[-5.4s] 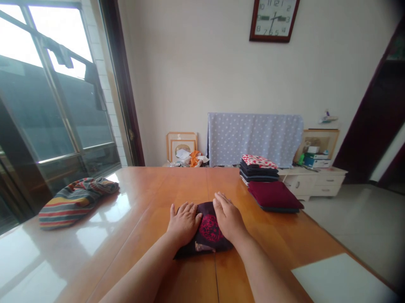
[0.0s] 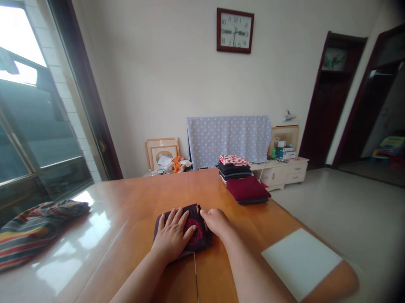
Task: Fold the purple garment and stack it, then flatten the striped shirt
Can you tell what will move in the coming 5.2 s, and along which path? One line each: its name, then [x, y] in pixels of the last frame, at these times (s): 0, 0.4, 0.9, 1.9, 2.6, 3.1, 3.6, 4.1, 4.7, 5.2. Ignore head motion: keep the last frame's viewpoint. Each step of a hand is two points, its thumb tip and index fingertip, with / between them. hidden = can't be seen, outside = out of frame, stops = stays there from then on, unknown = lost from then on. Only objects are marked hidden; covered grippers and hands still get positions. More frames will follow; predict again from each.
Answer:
purple printed garment: [189, 231] [186, 228] [185, 229] [181, 230] [208, 218] [235, 205] [251, 178] [252, 181] [232, 205] [210, 238]
right hand: [202, 210]/[205, 222] [194, 219]/[202, 221] [192, 225]/[193, 223] [190, 221]/[189, 218] [222, 204]/[219, 199] [248, 196]/[244, 192] [264, 173]/[260, 173] [264, 177]/[262, 174] [248, 199]/[245, 196] [241, 219]/[240, 220]

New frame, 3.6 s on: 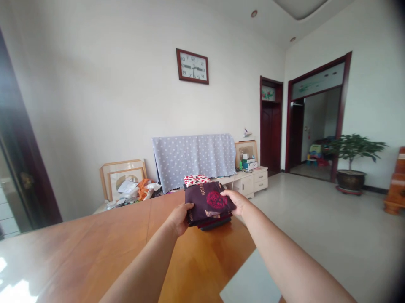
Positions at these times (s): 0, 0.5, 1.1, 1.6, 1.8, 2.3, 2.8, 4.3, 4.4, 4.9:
purple printed garment: [209, 203] [213, 204] [187, 242] [156, 300] [158, 301] outside outside outside outside outside
left hand: [195, 206]/[196, 205] [204, 206]/[203, 205] [171, 248]/[170, 246] [124, 300]/[121, 282] [138, 302]/[142, 287] outside outside [61, 298]/[67, 301] [54, 302]/[60, 300] outside
right hand: [220, 195]/[217, 195] [224, 198]/[222, 195] [205, 229]/[203, 226] [196, 259]/[196, 260] [197, 269]/[198, 276] [183, 289]/[187, 291] [180, 284]/[178, 285] [155, 278]/[160, 273] [148, 282]/[153, 278] [177, 285]/[190, 279]

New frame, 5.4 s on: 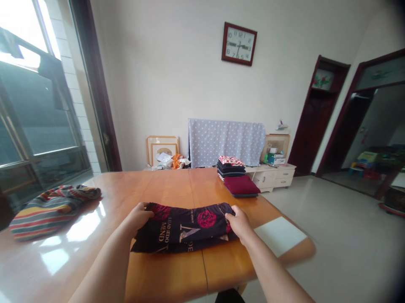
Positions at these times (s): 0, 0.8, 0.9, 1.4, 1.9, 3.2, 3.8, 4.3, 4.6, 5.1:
purple printed garment: [185, 227] [182, 231] [182, 230] [177, 231] [174, 230] [165, 232] [174, 231] [171, 233] [172, 233] [175, 228]
left hand: [154, 215]/[154, 207] [217, 227]/[212, 213] [218, 231]/[212, 213] [215, 238]/[212, 214] [194, 211]/[195, 207] [181, 206]/[180, 204] [151, 203]/[148, 202] [158, 219]/[147, 229] [163, 219]/[158, 228] [169, 206]/[168, 204]
right hand: [227, 215]/[227, 214] [227, 216]/[227, 219] [226, 217]/[225, 217] [213, 218]/[211, 208] [205, 214]/[203, 206] [186, 220]/[187, 209] [180, 229]/[187, 210] [184, 224]/[187, 212] stops

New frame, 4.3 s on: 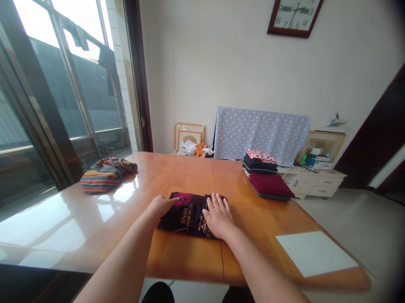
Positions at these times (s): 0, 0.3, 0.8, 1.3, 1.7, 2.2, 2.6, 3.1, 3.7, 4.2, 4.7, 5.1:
purple printed garment: [192, 215] [193, 214] [196, 211] [208, 213] [217, 217] [216, 213] [219, 214] [222, 217] [215, 214] [213, 215] [214, 215] [207, 214]
left hand: [181, 199]/[171, 206] [186, 200]/[181, 207] [193, 190]/[192, 187] [222, 197]/[221, 192] [231, 199]/[224, 198] [209, 190]/[209, 189] [215, 190]/[218, 188] [226, 201]/[225, 193] [233, 212]/[226, 195] [227, 213]/[225, 195] [230, 225]/[225, 195] [191, 186]/[193, 184]
right hand: [204, 210]/[208, 198] [204, 211]/[208, 198] [204, 211]/[209, 197] [209, 210]/[211, 194] [231, 194]/[226, 189] [232, 195]/[227, 189] [226, 199]/[221, 193] [232, 199]/[231, 190] [244, 196]/[241, 193] [223, 188]/[221, 185] [217, 192]/[218, 188] [210, 205]/[217, 193]

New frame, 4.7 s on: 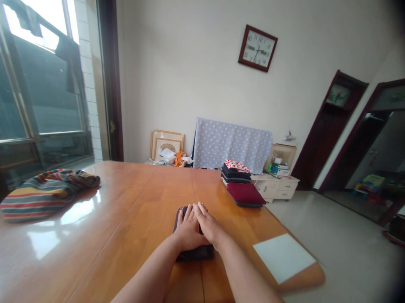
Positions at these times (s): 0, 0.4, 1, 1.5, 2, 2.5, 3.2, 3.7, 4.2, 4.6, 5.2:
purple printed garment: [194, 234] [187, 233] [190, 234] [190, 233] [186, 234] [187, 233] [187, 235] [186, 239] [185, 239] [187, 236] [195, 236]
left hand: [211, 242]/[206, 209] [169, 202]/[171, 200] [186, 214]/[186, 207] [187, 214]/[187, 207] [177, 201]/[181, 205] [194, 200]/[189, 211] [196, 203]/[186, 215] [203, 197]/[201, 205] [209, 206]/[209, 206] [192, 200]/[196, 205] [199, 219]/[198, 222]
right hand: [197, 207]/[198, 202] [189, 222]/[198, 207] [188, 236]/[197, 209] [194, 210]/[197, 202] [187, 224]/[197, 208] [189, 224]/[198, 209] [191, 224]/[199, 207] [191, 224]/[200, 206] [190, 225]/[194, 206] [190, 226]/[198, 209] [213, 220]/[212, 224]

